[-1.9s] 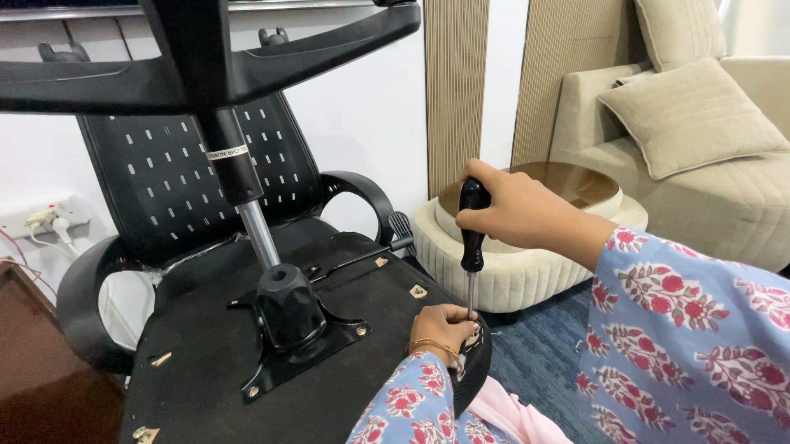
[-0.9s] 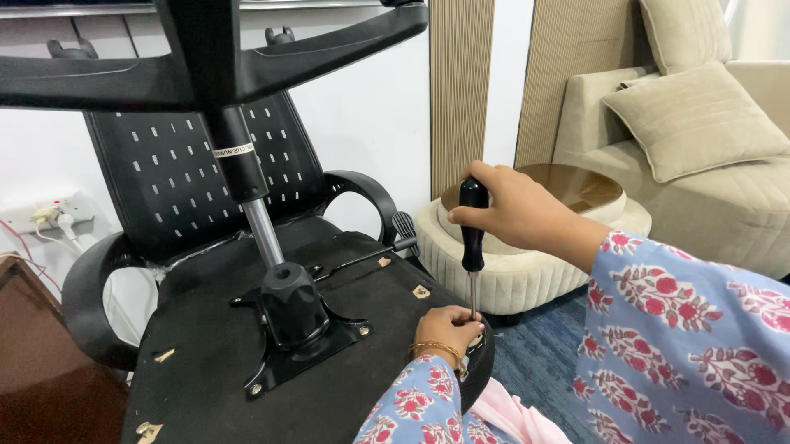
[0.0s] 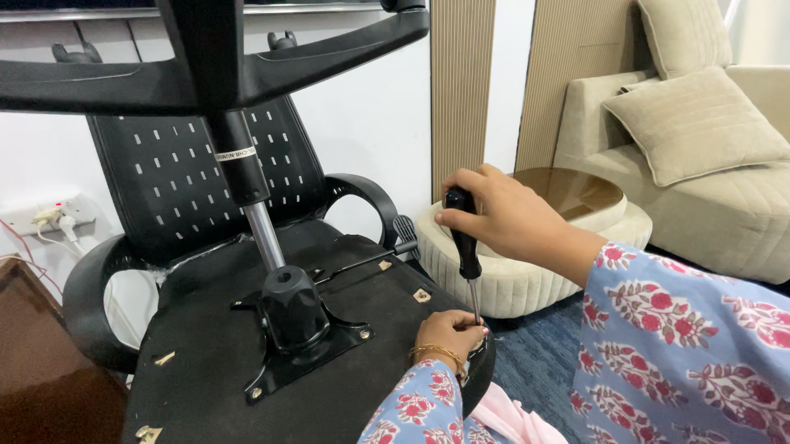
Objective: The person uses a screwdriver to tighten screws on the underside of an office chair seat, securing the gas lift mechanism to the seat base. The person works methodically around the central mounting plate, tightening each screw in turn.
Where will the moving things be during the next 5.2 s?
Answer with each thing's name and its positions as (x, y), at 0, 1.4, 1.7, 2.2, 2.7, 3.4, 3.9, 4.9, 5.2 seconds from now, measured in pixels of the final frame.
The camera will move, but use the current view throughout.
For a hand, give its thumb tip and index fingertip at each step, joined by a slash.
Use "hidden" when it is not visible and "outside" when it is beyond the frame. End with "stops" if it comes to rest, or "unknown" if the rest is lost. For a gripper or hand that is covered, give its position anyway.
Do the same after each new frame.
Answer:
right hand: (447, 218)/(451, 191) (458, 216)/(458, 187) (449, 217)/(453, 185) (440, 222)/(440, 191) (460, 208)/(455, 196) (451, 223)/(452, 193) (440, 223)/(451, 202) (450, 206)/(456, 202) (460, 207)/(475, 184)

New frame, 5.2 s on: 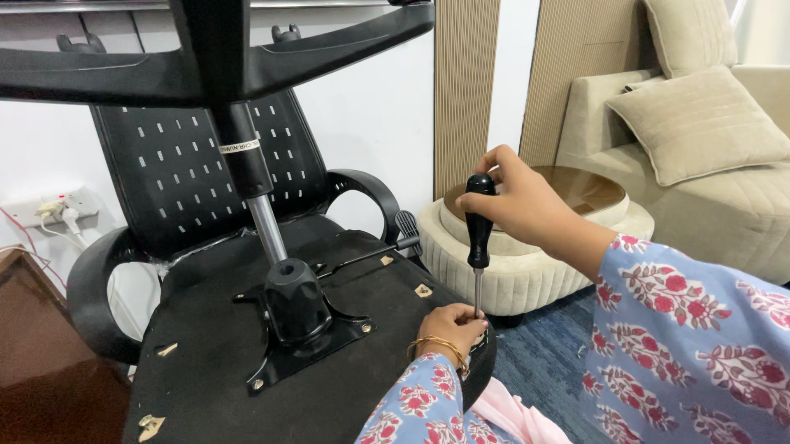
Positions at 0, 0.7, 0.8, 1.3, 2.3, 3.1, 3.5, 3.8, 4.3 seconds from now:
black-handled screwdriver: (479, 243) (471, 240) (472, 241) (463, 238) (461, 239) (376, 251) (223, 335) (178, 382) (133, 408)
left hand: (486, 321)/(482, 319) (486, 322)/(482, 321) (485, 322)/(482, 320) (484, 322)/(482, 317) (487, 322)/(484, 319) (372, 339)/(368, 328) (189, 423)/(190, 402) outside/(163, 412) outside/(146, 423)
right hand: (464, 203)/(480, 180) (458, 203)/(465, 173) (461, 200)/(464, 172) (446, 210)/(454, 171) (437, 212)/(444, 182) (366, 208)/(385, 175) (205, 286)/(224, 234) (160, 332)/(178, 276) (114, 364)/(135, 305)

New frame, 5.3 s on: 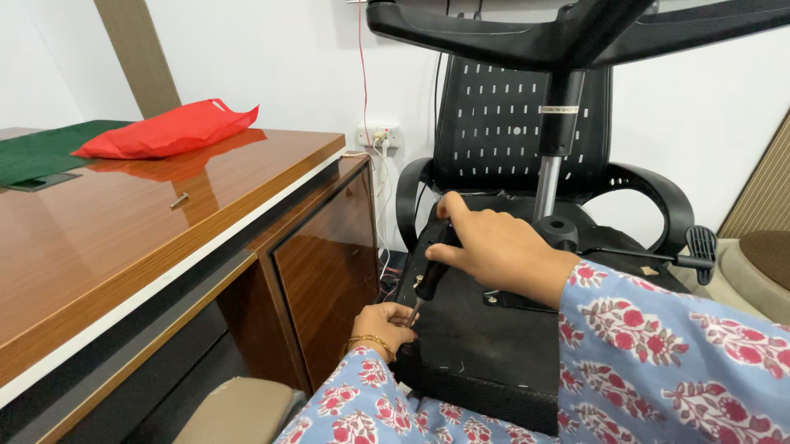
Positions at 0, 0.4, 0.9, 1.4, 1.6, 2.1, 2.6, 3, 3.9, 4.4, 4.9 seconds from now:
black-handled screwdriver: (433, 269) (431, 271) (444, 278) (437, 288) (439, 284) (444, 280) stops
right hand: (430, 254)/(448, 217) (440, 259)/(444, 219) (456, 276)/(457, 235) (444, 282)/(443, 254) (436, 262)/(461, 250) (447, 271)/(466, 246) (448, 271)/(461, 248) (451, 267)/(455, 257) (451, 281)/(471, 262) (451, 283)/(440, 265) (458, 275)/(472, 256)

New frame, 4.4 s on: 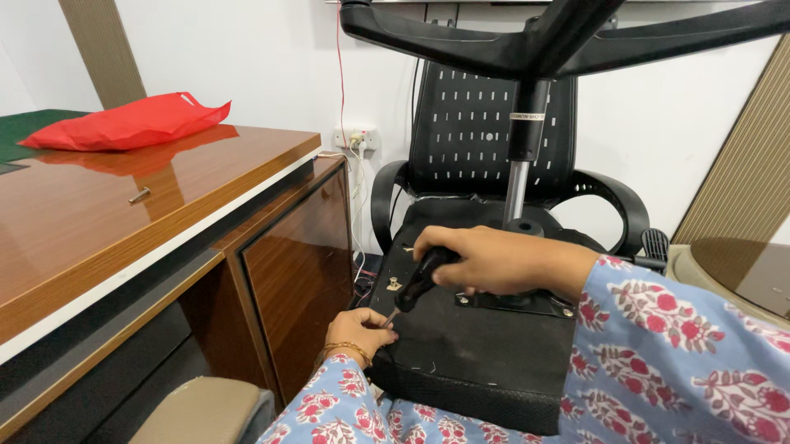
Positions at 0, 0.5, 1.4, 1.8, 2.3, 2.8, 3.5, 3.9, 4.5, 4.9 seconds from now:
right hand: (418, 282)/(408, 265) (427, 276)/(441, 257) (424, 274)/(441, 255) (425, 272)/(440, 251) (419, 271)/(437, 256) (425, 281)/(430, 257) (426, 274)/(441, 257) (422, 267)/(440, 254) (420, 286)/(408, 245) (419, 269)/(431, 235)

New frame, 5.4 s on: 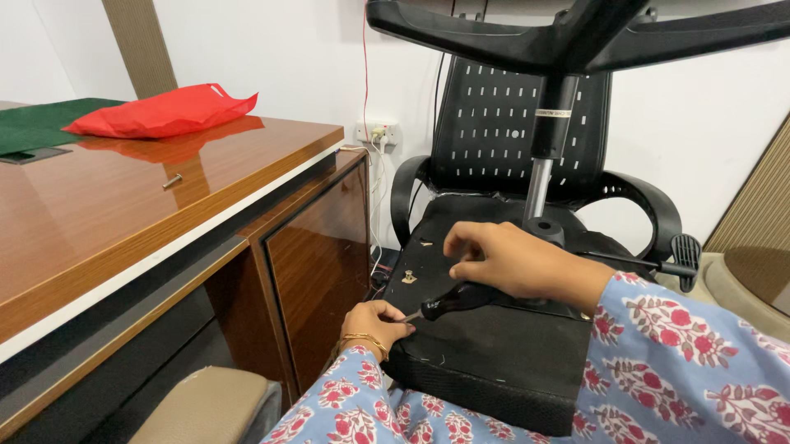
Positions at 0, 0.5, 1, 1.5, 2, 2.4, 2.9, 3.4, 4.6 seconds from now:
black-handled screwdriver: (444, 303) (435, 277) (431, 273) (420, 275) (421, 275) (421, 273) (426, 274) (426, 279) (429, 284)
left hand: (411, 330)/(401, 324) (413, 325)/(402, 323) (411, 316)/(406, 309) (419, 313)/(410, 306) (419, 320)/(410, 313) stops
right hand: (443, 272)/(450, 253) (450, 271)/(447, 237) (429, 251)/(464, 238) (420, 257)/(439, 237) (422, 253)/(420, 241) (427, 258)/(415, 231) (427, 275)/(435, 247) (433, 264)/(451, 249) (436, 275)/(438, 261)

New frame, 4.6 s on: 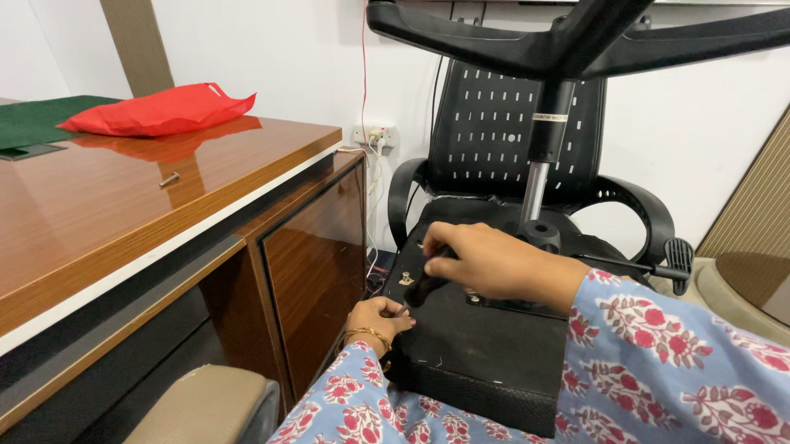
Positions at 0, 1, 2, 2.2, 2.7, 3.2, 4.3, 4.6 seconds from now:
black-handled screwdriver: (423, 282) (426, 285) (430, 282) (433, 283) (441, 250) (437, 201) (420, 217) (418, 221)
left hand: (412, 322)/(403, 315) (410, 323)/(403, 317) (411, 324)/(403, 317) (411, 325)/(404, 316) (422, 307)/(414, 297) (407, 283)/(396, 260) (413, 293)/(410, 280) (409, 295)/(410, 289)
right hand: (430, 273)/(433, 260) (435, 268)/(450, 255) (440, 284)/(439, 262) (435, 274)/(447, 250) (447, 227)/(461, 206) (443, 181)/(459, 157) (419, 191)/(429, 173) (416, 193)/(426, 178)

